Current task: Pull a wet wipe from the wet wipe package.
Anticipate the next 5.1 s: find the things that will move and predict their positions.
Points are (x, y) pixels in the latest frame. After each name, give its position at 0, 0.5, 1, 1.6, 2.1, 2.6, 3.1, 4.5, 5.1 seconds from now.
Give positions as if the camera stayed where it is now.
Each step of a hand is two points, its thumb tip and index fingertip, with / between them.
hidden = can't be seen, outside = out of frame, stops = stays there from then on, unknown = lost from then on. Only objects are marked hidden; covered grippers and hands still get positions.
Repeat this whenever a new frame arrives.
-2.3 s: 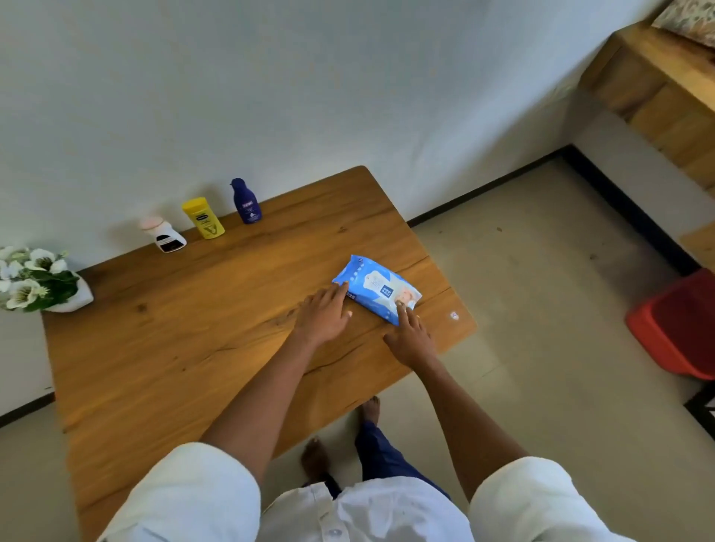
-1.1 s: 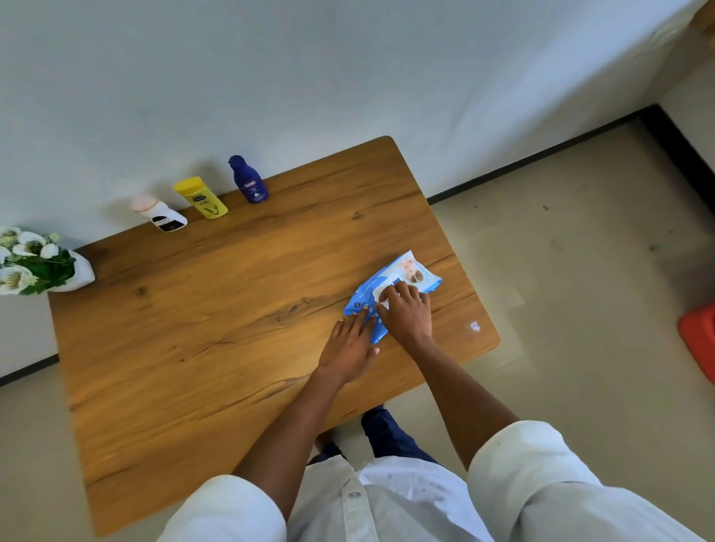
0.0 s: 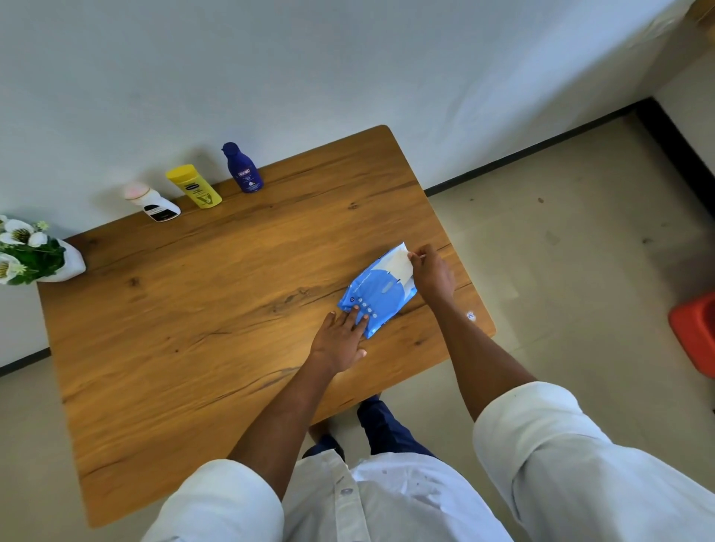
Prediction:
blue wet wipe package: (381, 289) (388, 288) (374, 294) (355, 300) (363, 302) (359, 296) stops
left hand: (365, 348)/(365, 311) (367, 310)/(369, 299) (356, 317)/(359, 306) (326, 307)/(330, 299) (343, 308)/(347, 292) (335, 315)/(345, 294) (340, 315)/(361, 283) (352, 305)/(365, 287) (344, 311)/(364, 287)
right hand: (416, 252)/(418, 257) (412, 262)/(419, 262) (393, 309)/(401, 294) (382, 307)/(368, 294) (377, 315)/(368, 301) (375, 299)/(366, 290) (366, 294)/(373, 290) (376, 289)/(368, 285) (375, 292)/(373, 290)

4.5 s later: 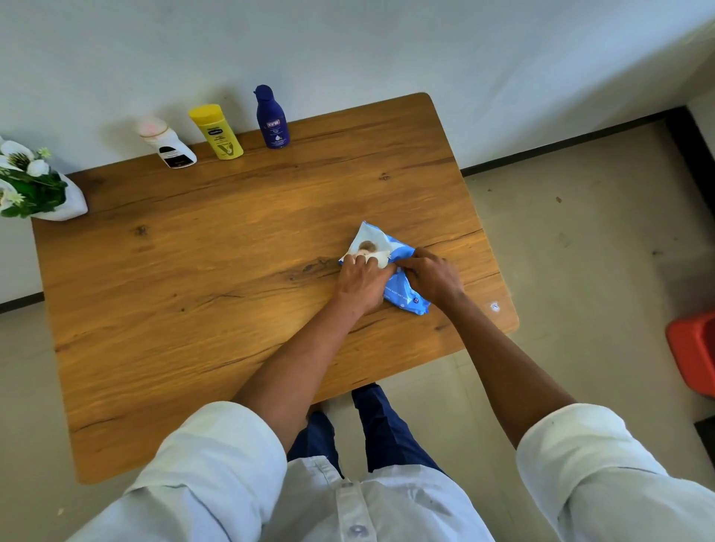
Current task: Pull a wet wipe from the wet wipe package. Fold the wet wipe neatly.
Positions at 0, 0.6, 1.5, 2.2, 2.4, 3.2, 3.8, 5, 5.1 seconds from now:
blue wet wipe package: (388, 267) (386, 267) (388, 269) (394, 271) (396, 273) (404, 286) (404, 286) (403, 268) (404, 268)
white wet wipe: hidden hidden hidden (405, 265) (413, 260) (386, 275) (356, 296) (366, 310) (372, 315)
left hand: (378, 281)/(392, 264) (369, 287)/(392, 264) (360, 296)/(378, 268) (370, 295)/(380, 269) (372, 291)/(380, 267) (376, 263)/(377, 261) (328, 279)/(331, 280) (380, 280)/(392, 258) (384, 287)/(406, 264)
right hand: (405, 267)/(395, 262) (403, 271)/(401, 268) (401, 261)/(403, 265) (420, 261)/(416, 262) (433, 251)/(427, 253) (404, 223)/(388, 241) (413, 289)/(402, 279) (422, 256)/(420, 267) (425, 253)/(420, 272)

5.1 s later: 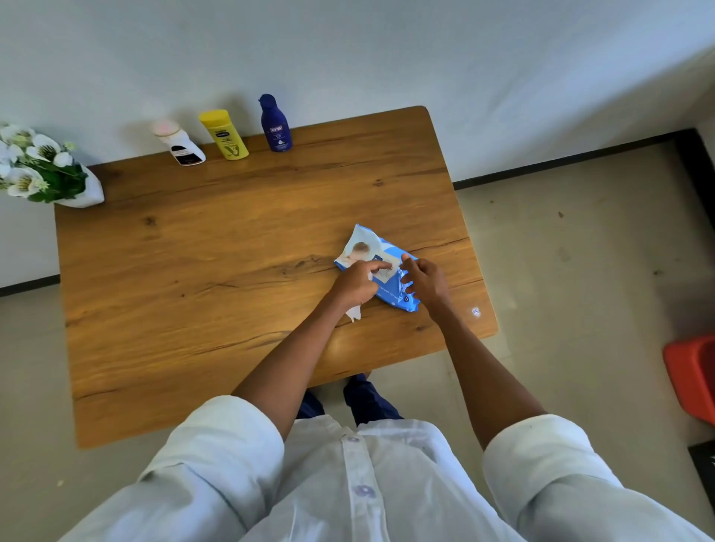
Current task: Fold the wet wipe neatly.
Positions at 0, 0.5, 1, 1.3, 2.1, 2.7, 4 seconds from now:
blue wet wipe package: (383, 267) (383, 268) (385, 263) (388, 265) (401, 210) (368, 143) (364, 120)
white wet wipe: (354, 311) hidden hidden hidden (334, 284) (319, 241) (309, 242)
left hand: (367, 285)/(389, 265) (358, 292)/(370, 269) (350, 296)/(358, 266) (348, 297)/(360, 267) (340, 253)/(353, 228) (315, 204)/(323, 178) (302, 202)/(307, 184)
right hand: (406, 256)/(402, 273) (400, 268)/(406, 269) (382, 295)/(386, 267) (389, 307)/(396, 272) (395, 253)/(402, 226) (380, 181)/(374, 164) (346, 156)/(353, 133)

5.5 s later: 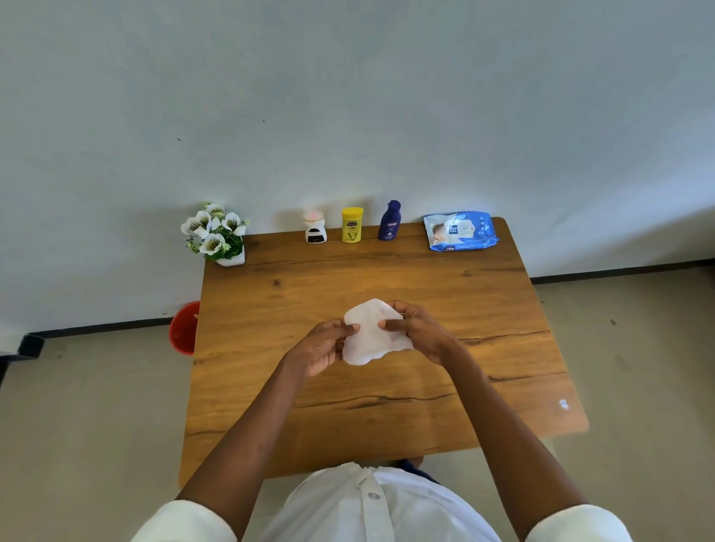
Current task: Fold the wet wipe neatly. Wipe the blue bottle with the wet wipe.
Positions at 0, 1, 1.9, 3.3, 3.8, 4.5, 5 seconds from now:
white wet wipe: (373, 332) (346, 327) (342, 297) (438, 291) (434, 286) (431, 303) (375, 297)
dark blue lotion bottle: (390, 221) (390, 221) (390, 221) (389, 222) (388, 226) (364, 287) (355, 320)
left hand: (361, 328)/(363, 328) (326, 317)/(327, 317) (331, 293)/(335, 297) (395, 227)/(385, 215) (401, 219)/(390, 211) (374, 266)/(369, 268) (359, 327)/(353, 313)
right hand: (378, 325)/(373, 315) (367, 327)/(371, 325) (357, 300)/(356, 293) (441, 290)/(440, 288) (439, 282)/(437, 283) (434, 300)/(432, 298) (383, 304)/(378, 292)

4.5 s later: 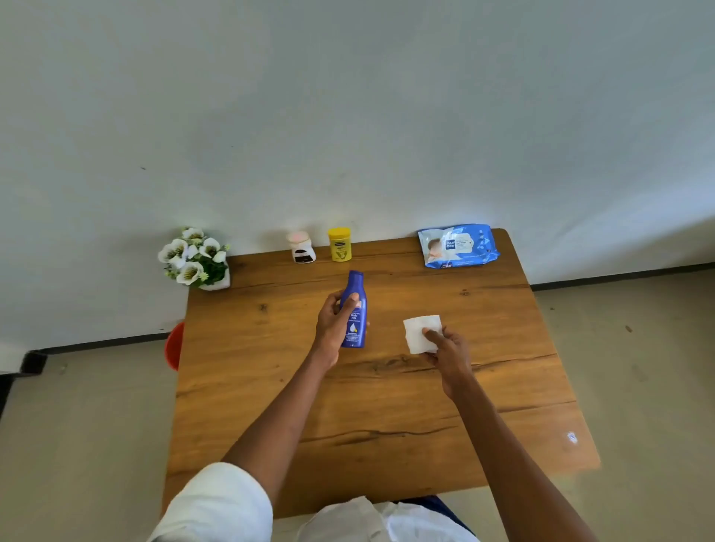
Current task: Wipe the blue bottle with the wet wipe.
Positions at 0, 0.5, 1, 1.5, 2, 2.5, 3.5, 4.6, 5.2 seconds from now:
white wet wipe: (422, 334) (358, 333) (337, 350) (333, 341) (334, 318) (362, 313) (348, 324) (340, 321) (367, 331)
dark blue lotion bottle: (354, 311) (332, 368) (329, 380) (319, 359) (324, 348) (336, 347) (338, 328) (334, 317) (341, 323)
left hand: (358, 297)/(354, 296) (340, 367)/(336, 349) (341, 385)/(338, 358) (326, 359)/(322, 346) (325, 348)/(332, 330) (331, 350)/(341, 331) (341, 333)/(333, 323) (340, 296)/(334, 296) (331, 297)/(332, 293)
right hand: (425, 332)/(423, 328) (365, 343)/(362, 327) (344, 381)/(334, 350) (346, 369)/(328, 337) (340, 348)/(336, 311) (366, 315)/(351, 311) (353, 320)/(363, 304) (353, 341)/(349, 304) (367, 350)/(372, 316)

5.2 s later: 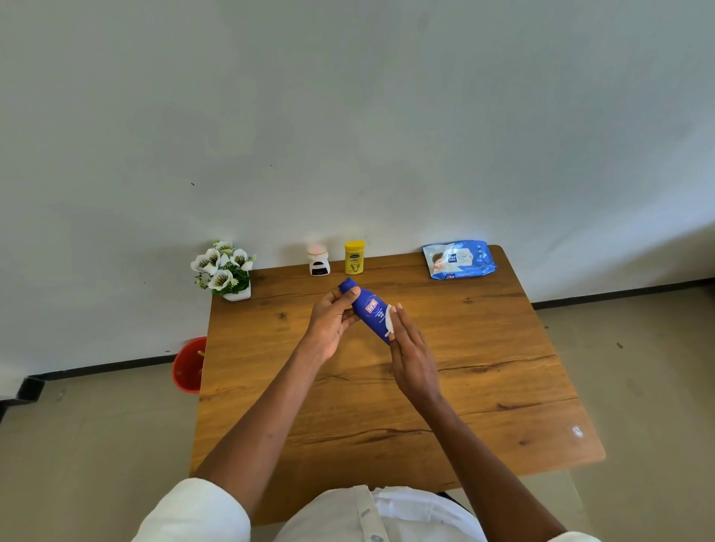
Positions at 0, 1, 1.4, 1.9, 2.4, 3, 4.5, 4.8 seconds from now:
white wet wipe: (390, 322) (391, 332) (404, 341) (410, 346) (378, 322) (413, 334) (409, 292) (420, 281)
dark blue lotion bottle: (370, 311) (366, 315) (378, 312) (378, 309) (373, 308) (370, 317) (398, 290) (405, 285)
left hand: (358, 292)/(356, 291) (351, 294)/(351, 293) (356, 294)/(357, 289) (357, 297)/(354, 289) (363, 295)/(356, 297) (354, 297)/(351, 294) (398, 268)/(391, 271) (400, 265)/(395, 265)
right hand: (391, 339)/(394, 308) (380, 337)/(392, 312) (397, 322)/(390, 324) (405, 327)/(394, 334) (381, 339)/(389, 305) (417, 337)/(411, 320) (390, 311)/(403, 295) (404, 285)/(406, 283)

